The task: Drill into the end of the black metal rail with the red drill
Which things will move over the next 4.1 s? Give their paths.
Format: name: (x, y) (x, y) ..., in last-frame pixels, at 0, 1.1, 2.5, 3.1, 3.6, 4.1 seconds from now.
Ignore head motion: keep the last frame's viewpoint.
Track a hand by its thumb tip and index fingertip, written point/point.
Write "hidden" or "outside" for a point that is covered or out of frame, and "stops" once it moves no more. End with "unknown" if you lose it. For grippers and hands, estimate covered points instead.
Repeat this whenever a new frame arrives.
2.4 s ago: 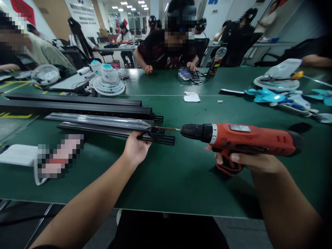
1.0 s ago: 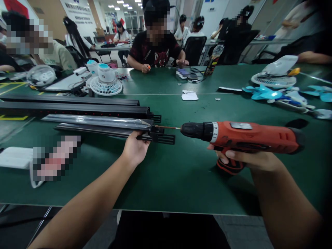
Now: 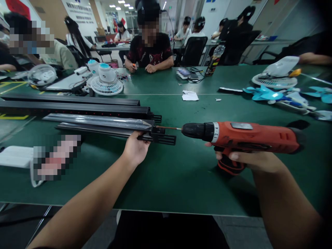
right hand: (225, 154)/(214, 143) (221, 153)/(218, 151) (219, 153)/(213, 149) (220, 155)/(215, 152) (221, 158)/(210, 150) (218, 156)/(214, 149)

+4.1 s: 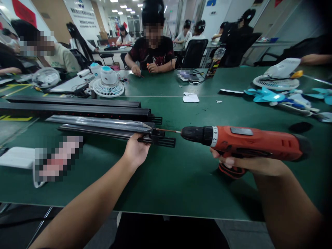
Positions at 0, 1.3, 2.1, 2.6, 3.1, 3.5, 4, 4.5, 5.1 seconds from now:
right hand: (219, 159)/(215, 152) (226, 162)/(210, 151) stops

